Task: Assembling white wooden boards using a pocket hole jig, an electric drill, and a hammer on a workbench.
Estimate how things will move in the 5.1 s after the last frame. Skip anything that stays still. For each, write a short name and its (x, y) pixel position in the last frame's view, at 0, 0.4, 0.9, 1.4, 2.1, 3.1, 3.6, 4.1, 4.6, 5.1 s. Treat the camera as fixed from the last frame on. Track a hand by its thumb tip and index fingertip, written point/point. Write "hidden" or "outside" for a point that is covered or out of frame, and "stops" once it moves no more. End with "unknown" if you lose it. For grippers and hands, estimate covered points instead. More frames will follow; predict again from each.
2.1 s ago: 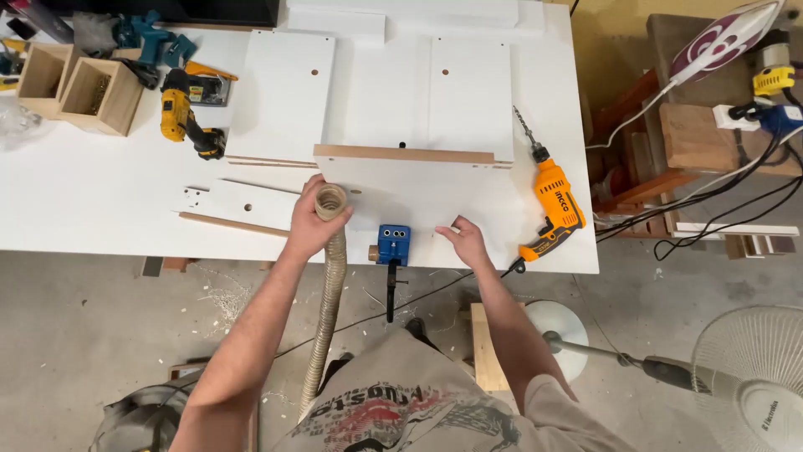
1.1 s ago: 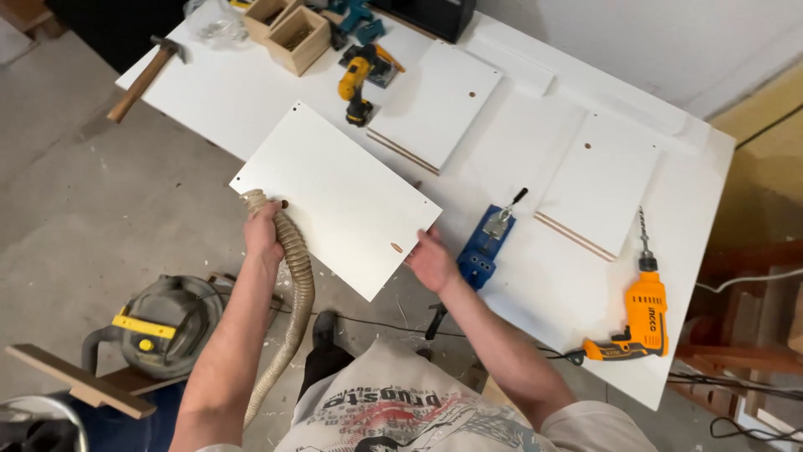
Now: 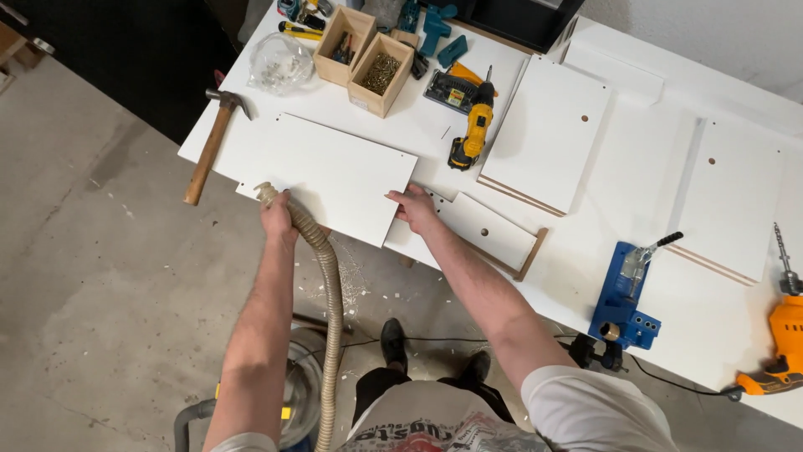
white wooden board with drilled holes: (546, 133) (546, 133) (546, 133) (546, 133) (547, 132) (604, 123) (740, 145) (728, 197) (743, 197) (743, 197)
beige ribbed vacuum hose: (333, 286) (324, 282) (320, 289) (384, 322) (457, 257) (465, 249) (470, 247) (466, 251) (463, 252) (458, 256)
left hand: (290, 185)/(274, 192) (288, 185)/(279, 188) (300, 196)/(288, 197) (423, 262)/(418, 249) (504, 193)/(482, 172) (512, 199)/(497, 170) (516, 199)/(497, 169) (506, 192)/(491, 178) (504, 189)/(488, 180) (506, 196)/(492, 184)
right hand: (387, 191)/(403, 185) (378, 189)/(390, 186) (378, 201)/(397, 195) (481, 249)/(482, 248) (553, 181)/(565, 189) (643, 157)/(622, 183) (779, 184)/(746, 212) (739, 256)/(749, 252) (754, 233)/(775, 238) (576, 170)/(582, 185)

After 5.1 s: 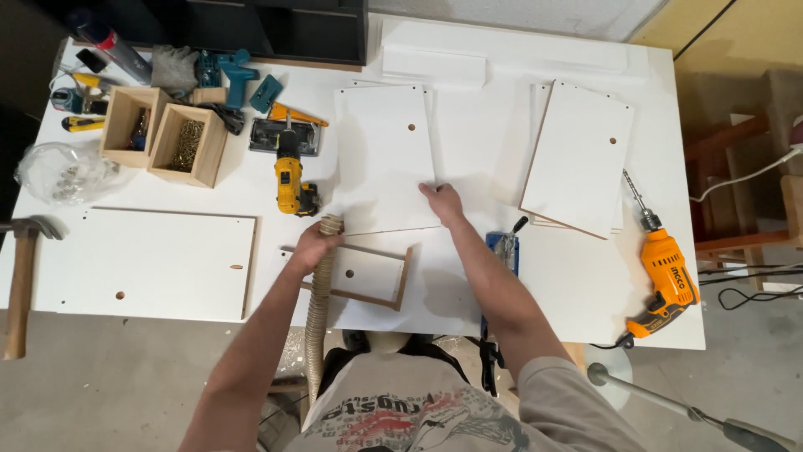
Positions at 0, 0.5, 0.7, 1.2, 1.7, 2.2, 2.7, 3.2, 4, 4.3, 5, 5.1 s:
white wooden board with drilled holes: (388, 158) (399, 162) (417, 153) (536, 192) (529, 218) (524, 234) (511, 251) (509, 253) stops
beige ribbed vacuum hose: (317, 314) (318, 314) (321, 329) (419, 380) (473, 393) (450, 381) (444, 389) (407, 438) (449, 397) (468, 396) stops
left hand: (346, 236)/(337, 223) (348, 240)/(343, 228) (356, 257)/(350, 241) (451, 306)/(435, 285) (487, 305)/(464, 288) (474, 299)/(453, 283) (469, 306)/(450, 291) (479, 345)/(472, 330) (524, 356)/(495, 320) (484, 337)/(455, 306) (474, 310)/(469, 295) (475, 309)/(469, 292)
right hand: (416, 182)/(437, 188) (424, 179)/(441, 194) (448, 193)/(460, 202) (559, 282)/(571, 262) (572, 281)/(579, 272) (548, 292)/(555, 280) (551, 302)/(557, 289) (547, 308)/(557, 284) (546, 307)/(558, 281) (548, 312)/(559, 285) (551, 319)/(554, 315) (555, 319)/(554, 314)

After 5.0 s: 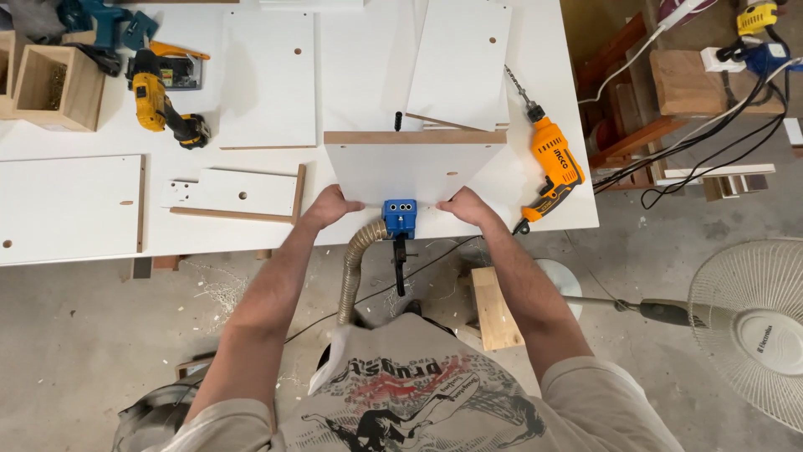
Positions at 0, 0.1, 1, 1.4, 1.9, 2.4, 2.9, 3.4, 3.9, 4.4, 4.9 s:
right hand: (434, 205)/(444, 206) (442, 209)/(447, 208) (399, 116)/(391, 108) (399, 131)/(392, 123) (398, 154)/(389, 154) (415, 129)/(402, 133) (398, 141)/(396, 142) (389, 150)/(393, 146) (400, 166)/(387, 155) (454, 156)/(458, 148) (547, 201)/(545, 213)

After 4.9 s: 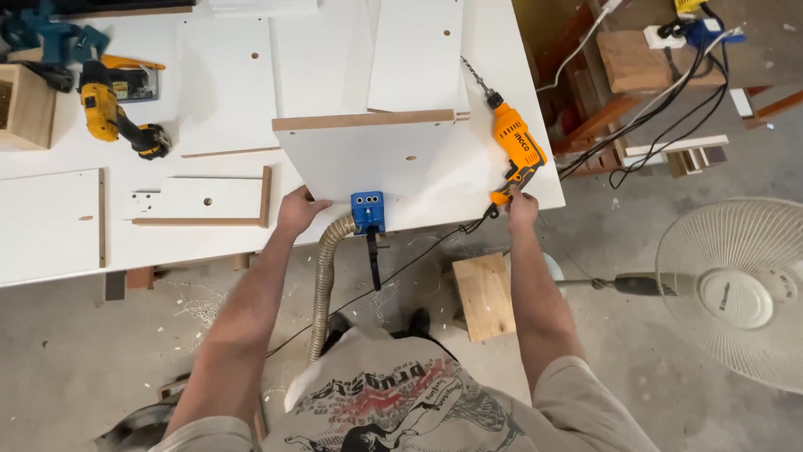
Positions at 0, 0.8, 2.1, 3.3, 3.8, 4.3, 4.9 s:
orange corded electric drill: (516, 138) (570, 180) (423, 237) (411, 230) (408, 220) stops
left hand: (332, 202)/(318, 195) (331, 249)/(327, 244) (420, 221)/(415, 200) (412, 222)/(412, 197) (407, 218)/(411, 185) (402, 226)/(410, 185) (407, 219)/(409, 183)
right hand: (512, 186)/(512, 198) (575, 220)/(550, 221) (449, 266)/(477, 251) (433, 251)/(458, 249) (430, 245)/(452, 232) (427, 240)/(448, 225) (433, 239)/(453, 234)

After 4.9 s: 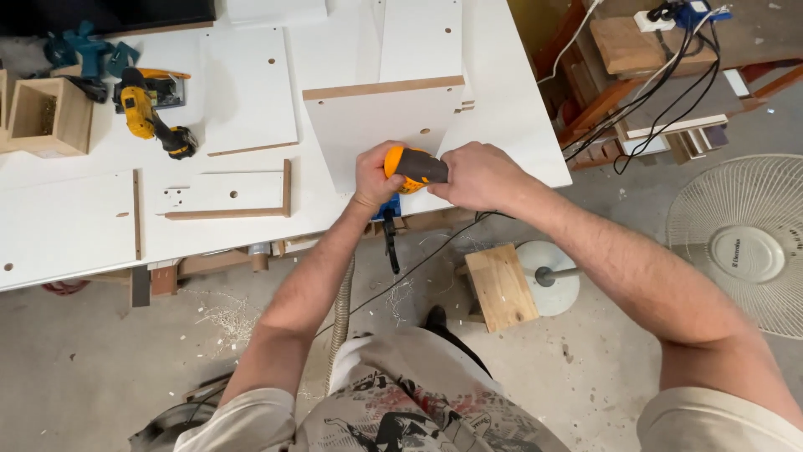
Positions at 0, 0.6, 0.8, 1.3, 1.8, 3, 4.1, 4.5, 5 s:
beige ribbed vacuum hose: (343, 299) (343, 299) (343, 299) (341, 270) (333, 285) (332, 307) (335, 294) (330, 310) (424, 275)
orange corded electric drill: (413, 168) (502, 216) (554, 256) (549, 170) (519, 132) stops
left hand: (410, 178)/(411, 151) (495, 212)/(489, 170) (420, 223)/(418, 215) (364, 223)/(347, 205) (366, 213)/(354, 202) (383, 194)/(364, 199) (355, 191)/(342, 205) (340, 219)/(328, 234) (447, 198)/(435, 217)
right hand: (435, 186)/(454, 185) (534, 255)/(556, 271) (581, 296)/(586, 305) (553, 198)/(539, 195) (525, 154)/(512, 153) (517, 154)/(506, 181) (508, 168)/(505, 184) (506, 172)/(507, 185) (423, 230)/(432, 218)

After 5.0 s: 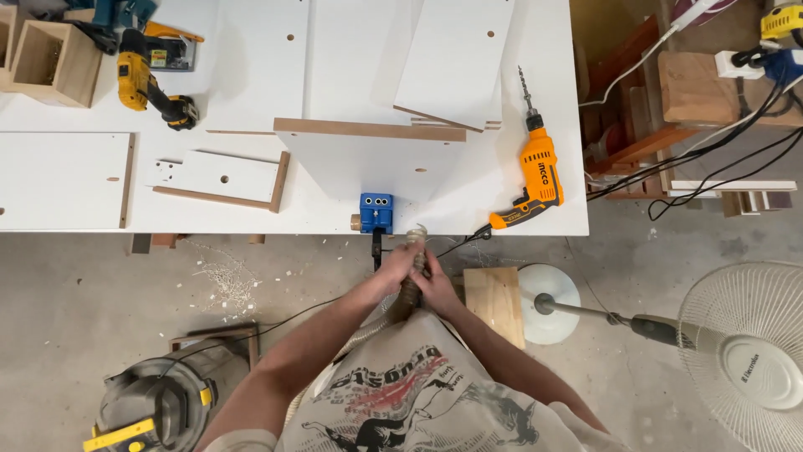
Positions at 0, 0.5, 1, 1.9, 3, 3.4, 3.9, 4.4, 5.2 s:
beige ribbed vacuum hose: (404, 299) (411, 283) (372, 348) (222, 375) outside outside outside outside outside
left hand: (436, 238)/(424, 249) (430, 243)/(409, 249) (403, 327)/(397, 319) (240, 391)/(247, 387) (175, 419)/(165, 418) outside outside (143, 411)/(121, 405) (241, 277)/(241, 275)
right hand: (403, 266)/(420, 249) (407, 227)/(419, 220) (390, 299)/(396, 273) (291, 257)/(309, 246) outside/(144, 441) outside (175, 428)/(198, 399) (307, 353)/(325, 342) (329, 275)/(347, 272)

